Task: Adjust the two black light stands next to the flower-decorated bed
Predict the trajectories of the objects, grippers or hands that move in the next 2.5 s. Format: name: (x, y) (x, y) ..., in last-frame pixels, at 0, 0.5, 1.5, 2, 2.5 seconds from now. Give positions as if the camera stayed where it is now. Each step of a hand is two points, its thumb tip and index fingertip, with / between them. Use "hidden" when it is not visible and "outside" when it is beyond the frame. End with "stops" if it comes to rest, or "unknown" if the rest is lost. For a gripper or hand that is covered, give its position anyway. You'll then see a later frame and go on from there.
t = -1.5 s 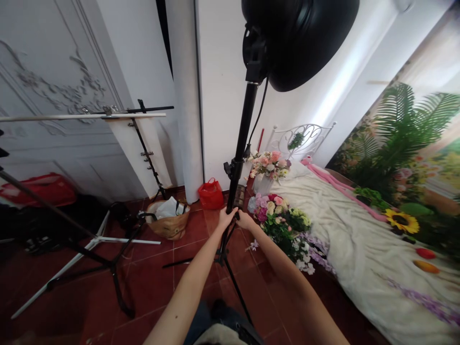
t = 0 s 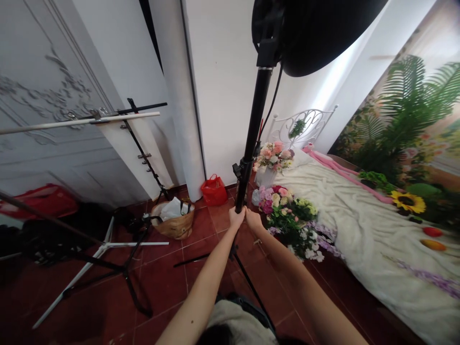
black light stand with dome lamp: (245, 170) (244, 171) (246, 173) (249, 154) (243, 176)
left hand: (244, 208)/(243, 211) (243, 208)/(243, 210) (244, 209)/(244, 211) (245, 218)/(241, 216) (243, 220)/(239, 214)
right hand: (245, 215)/(244, 209) (248, 216)/(245, 213) (235, 187)/(238, 183) (235, 169)/(237, 176) (233, 187)/(233, 194)

